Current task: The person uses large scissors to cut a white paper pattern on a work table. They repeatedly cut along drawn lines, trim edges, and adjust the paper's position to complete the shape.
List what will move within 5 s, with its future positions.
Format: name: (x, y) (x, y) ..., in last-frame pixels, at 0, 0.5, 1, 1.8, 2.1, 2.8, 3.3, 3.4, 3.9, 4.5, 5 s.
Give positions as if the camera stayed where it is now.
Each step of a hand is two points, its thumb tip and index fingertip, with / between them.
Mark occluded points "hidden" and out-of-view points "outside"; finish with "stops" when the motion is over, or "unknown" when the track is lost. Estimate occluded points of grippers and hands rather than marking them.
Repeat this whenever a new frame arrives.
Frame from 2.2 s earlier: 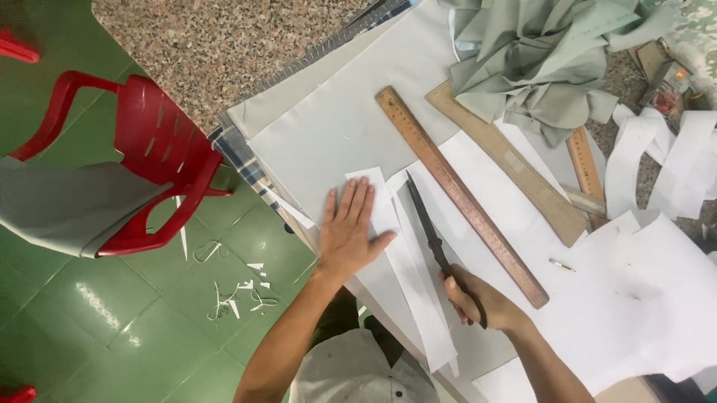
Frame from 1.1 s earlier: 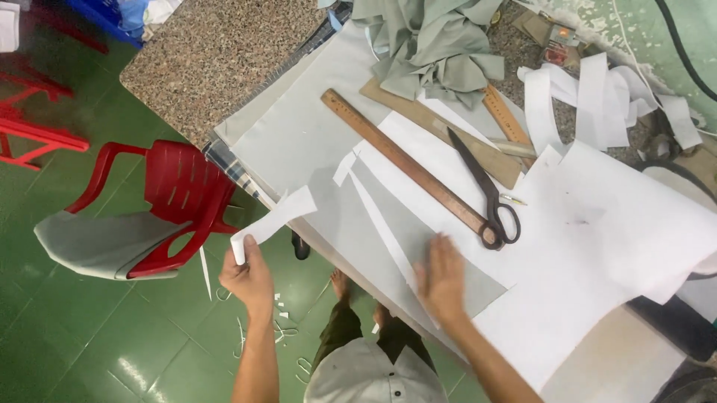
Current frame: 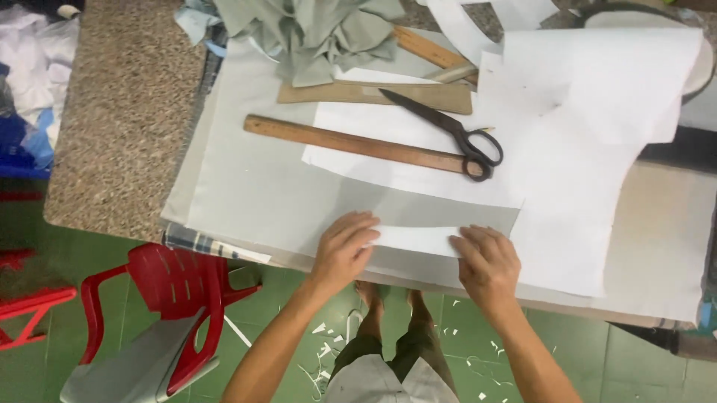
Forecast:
white paper collar pattern piece: (414, 238) (359, 225) (372, 229) stops
left hand: (372, 239)/(380, 234) (323, 224)/(330, 217) (393, 280)/(392, 245) (387, 265)/(379, 227) (381, 263)/(375, 225) (380, 261)/(377, 226) (378, 259)/(377, 227) stops
right hand: (458, 246)/(444, 242) (395, 253)/(386, 234) (424, 270)/(433, 251) (414, 275)/(418, 248) (413, 274)/(417, 248) (414, 272)/(418, 249) (415, 273)/(418, 249) (415, 273)/(417, 249) (414, 272)/(418, 249) (415, 273)/(418, 249) (420, 276)/(420, 247)

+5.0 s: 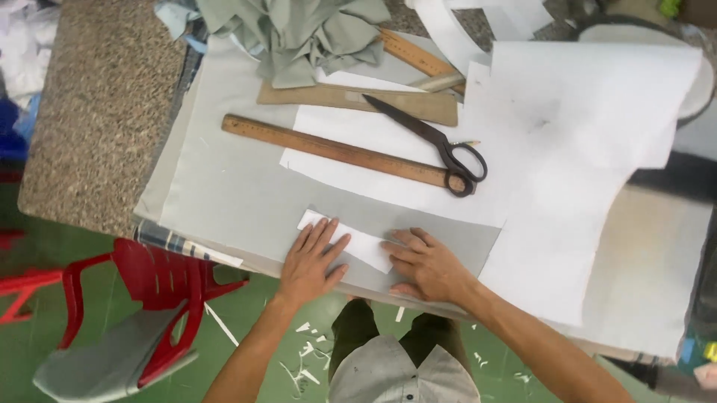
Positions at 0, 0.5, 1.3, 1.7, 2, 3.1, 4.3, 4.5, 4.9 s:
large black scissors: (435, 138) (435, 138) (435, 138) (435, 138) (435, 138) (427, 135) (479, 269) (458, 268) (450, 265)
left hand: (349, 263)/(352, 236) (372, 264)/(359, 239) (376, 255)/(361, 234) (376, 255)/(361, 234) (383, 255)/(364, 235) (383, 255)/(363, 236) (377, 256)/(359, 238) stops
right hand: (389, 290)/(393, 259) (407, 283)/(391, 260) (418, 274)/(395, 251) (418, 274)/(396, 252) (417, 273)/(395, 252) (450, 192)/(442, 175) (526, 290)/(520, 294) (492, 290)/(492, 292) (482, 292)/(484, 291)

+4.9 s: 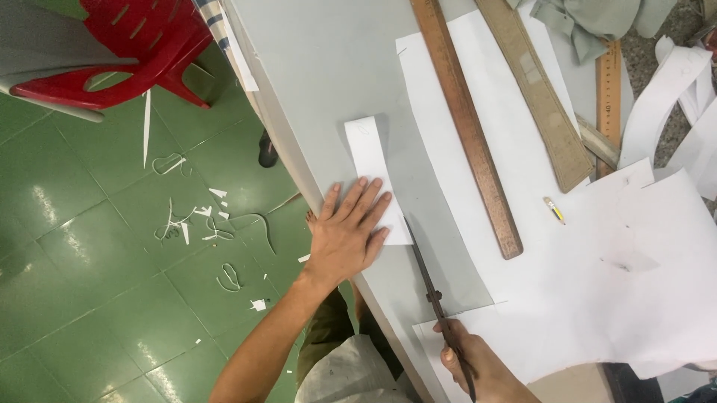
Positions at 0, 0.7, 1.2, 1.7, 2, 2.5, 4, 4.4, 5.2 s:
large black scissors: (434, 296) (433, 295) (434, 294) (433, 295) (433, 295) (437, 296) (425, 274) (490, 270) (486, 299)
white paper collar pattern piece: (375, 181) (376, 180) (377, 180) (376, 180) (375, 180) (376, 179) (374, 181) (378, 182) (400, 181)
left hand: (388, 225)/(390, 193) (387, 225)/(390, 193) (387, 225)/(390, 193) (388, 225)/(390, 193) (387, 225)/(390, 192) (388, 225)/(390, 192) (385, 223)/(385, 189) (383, 215)/(390, 186) (404, 193)/(413, 201)
right hand: (443, 346)/(429, 337) (444, 346)/(432, 337) (446, 343)/(430, 339) (444, 344)/(431, 339) (443, 344)/(433, 338) (447, 343)/(436, 341) (435, 323)/(426, 319) (468, 312)/(464, 303) (451, 342)/(455, 328)

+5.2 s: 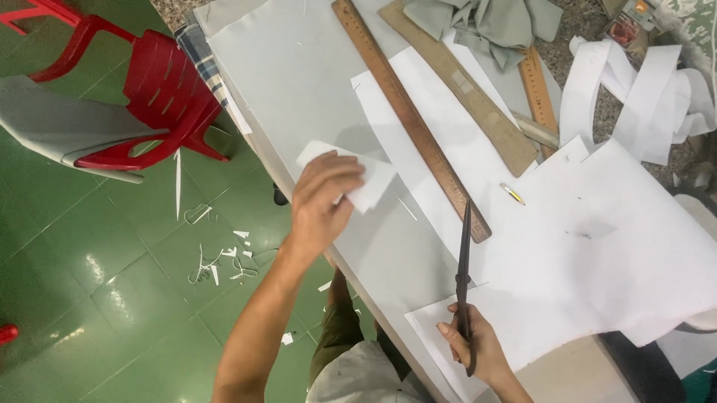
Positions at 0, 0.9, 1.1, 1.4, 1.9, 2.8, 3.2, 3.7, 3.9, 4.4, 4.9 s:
large black scissors: (463, 280) (447, 284) (445, 292) (446, 317) (438, 329) (432, 322) (425, 310) (421, 301) (421, 300) (422, 303) (416, 290)
white paper collar pattern piece: (350, 176) (361, 213) stops
left hand: (355, 186)/(361, 189) (370, 242)/(369, 212) (370, 243)/(369, 215) (371, 242)/(369, 215) (372, 243)/(370, 216) (372, 241)/(372, 214) (371, 241)/(371, 214) (371, 242)/(371, 214) (370, 242)/(370, 215) (371, 242)/(371, 214) (368, 241)/(363, 209)
right hand: (440, 326)/(446, 315) (433, 324)/(440, 324) (434, 333)/(440, 331) (443, 358)/(448, 360) (446, 371)/(440, 373) (440, 363)/(432, 366) (429, 356)/(425, 355) (425, 345)/(425, 341) (424, 344)/(426, 342) (424, 343)/(429, 347) (418, 330)/(422, 332)

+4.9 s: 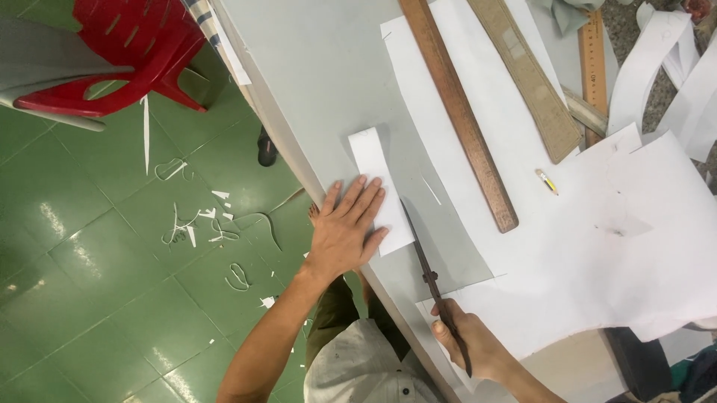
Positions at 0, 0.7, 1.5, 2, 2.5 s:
large black scissors: (430, 278) (486, 276) (534, 287) (529, 292) outside
white paper collar pattern piece: (380, 190) (384, 197) (595, 144) (680, 36) (680, 36)
left hand: (388, 226)/(384, 190) (385, 224)/(388, 195) (605, 134)/(601, 124) (558, 191)/(580, 175) (478, 284)/(495, 274)
right hand: (435, 323)/(432, 320) (466, 316)/(472, 307) (497, 292)/(493, 311) (498, 290)/(498, 307) (537, 397)/outside

